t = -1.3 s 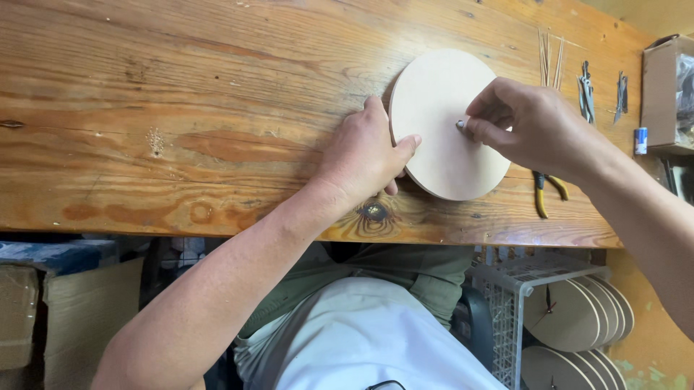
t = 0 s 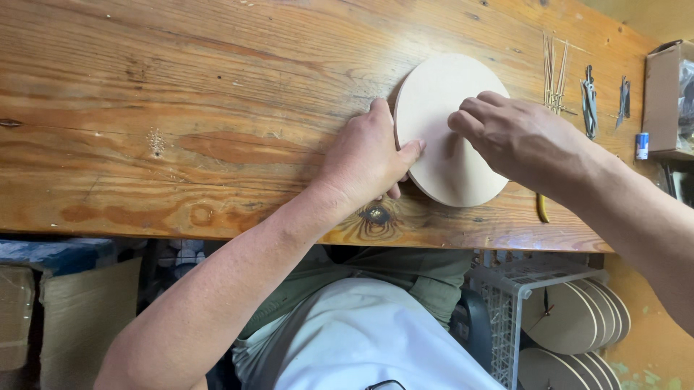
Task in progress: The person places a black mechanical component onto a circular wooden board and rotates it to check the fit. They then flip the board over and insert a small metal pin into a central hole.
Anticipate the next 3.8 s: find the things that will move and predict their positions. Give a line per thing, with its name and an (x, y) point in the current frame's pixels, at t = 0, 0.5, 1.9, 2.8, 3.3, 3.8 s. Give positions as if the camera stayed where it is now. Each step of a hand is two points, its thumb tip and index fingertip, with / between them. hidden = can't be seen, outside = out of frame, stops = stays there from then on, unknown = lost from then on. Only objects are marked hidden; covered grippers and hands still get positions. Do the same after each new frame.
left hand: (422, 142)/(391, 137) (424, 143)/(394, 139) (426, 142)/(398, 135) (432, 137)/(403, 135) (459, 155)/(460, 116) (466, 161)/(461, 124)
right hand: (473, 128)/(466, 131) (476, 139)/(474, 122) (465, 135)/(469, 125) (615, 110)/(611, 106) (621, 121)/(617, 115) unknown

